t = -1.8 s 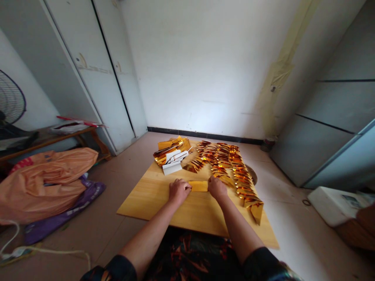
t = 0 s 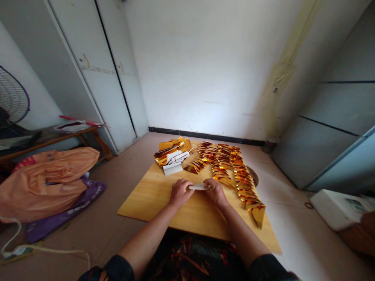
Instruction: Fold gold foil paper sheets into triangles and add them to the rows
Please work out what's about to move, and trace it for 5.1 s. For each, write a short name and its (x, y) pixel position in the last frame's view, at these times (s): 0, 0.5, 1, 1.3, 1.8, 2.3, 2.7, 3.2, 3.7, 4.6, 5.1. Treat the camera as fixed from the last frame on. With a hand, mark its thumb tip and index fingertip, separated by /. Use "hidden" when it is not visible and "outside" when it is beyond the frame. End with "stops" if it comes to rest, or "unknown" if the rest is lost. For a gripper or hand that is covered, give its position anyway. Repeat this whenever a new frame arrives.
gold foil sheet with white backing: (197, 187) (197, 190) (198, 193) (198, 192) (197, 195) (196, 198) (197, 199) (197, 198) (197, 200) (196, 203) (197, 205)
left hand: (191, 189)/(193, 186) (189, 190)/(193, 190) (192, 190)/(192, 192) (190, 194)/(192, 194) (184, 197)/(191, 197) (184, 199)/(192, 199) (193, 198)/(191, 201) (190, 199)/(193, 184) (191, 198)/(193, 184) (192, 197)/(194, 198) (191, 200)/(194, 199)
right hand: (207, 190)/(204, 189) (205, 196)/(203, 195) (206, 190)/(203, 191) (204, 197)/(201, 192) (203, 200)/(201, 199) (209, 203)/(201, 202) (207, 200)/(202, 201) (204, 194)/(199, 186) (202, 193)/(198, 188) (202, 200)/(200, 201) (200, 212)/(200, 210)

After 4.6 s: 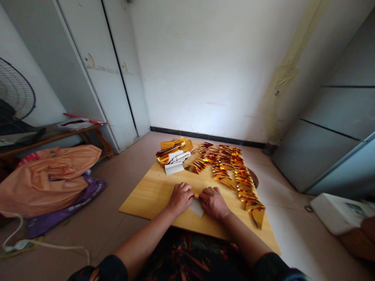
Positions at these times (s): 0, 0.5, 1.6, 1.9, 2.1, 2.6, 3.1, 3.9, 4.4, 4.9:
gold foil sheet with white backing: (196, 203) (197, 204) (198, 195) (198, 195) (198, 194) (198, 193) (198, 193) (198, 190) stops
right hand: (202, 200)/(201, 201) (200, 212)/(200, 210) (202, 205)/(201, 202) (203, 201)/(203, 203) (203, 197)/(203, 201) (204, 196)/(203, 199) (205, 197)/(203, 198) (203, 199)/(199, 202) (200, 203)/(198, 203) (200, 203)/(197, 202)

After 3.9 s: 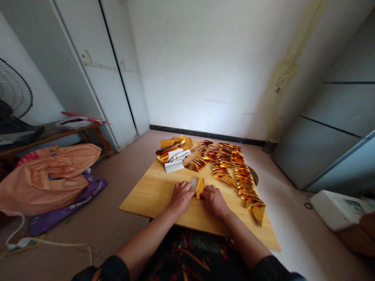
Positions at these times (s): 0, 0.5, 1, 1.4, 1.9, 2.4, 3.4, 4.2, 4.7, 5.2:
right hand: (203, 197)/(200, 200) (201, 201)/(198, 200) (201, 201)/(198, 200) (200, 198)/(197, 198) (199, 191)/(200, 194) (201, 192)/(200, 195) (200, 190)/(199, 193) (199, 190)/(199, 192) (203, 192)/(200, 193) (205, 192)/(201, 192)

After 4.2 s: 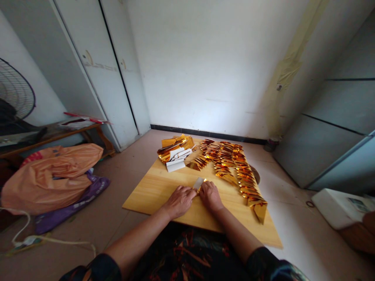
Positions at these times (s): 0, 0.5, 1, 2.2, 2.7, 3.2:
right hand: (200, 189)/(200, 191) (204, 190)/(201, 191) (206, 190)/(203, 191) (199, 199)/(198, 202) (202, 195)/(199, 194) (206, 193)/(204, 196)

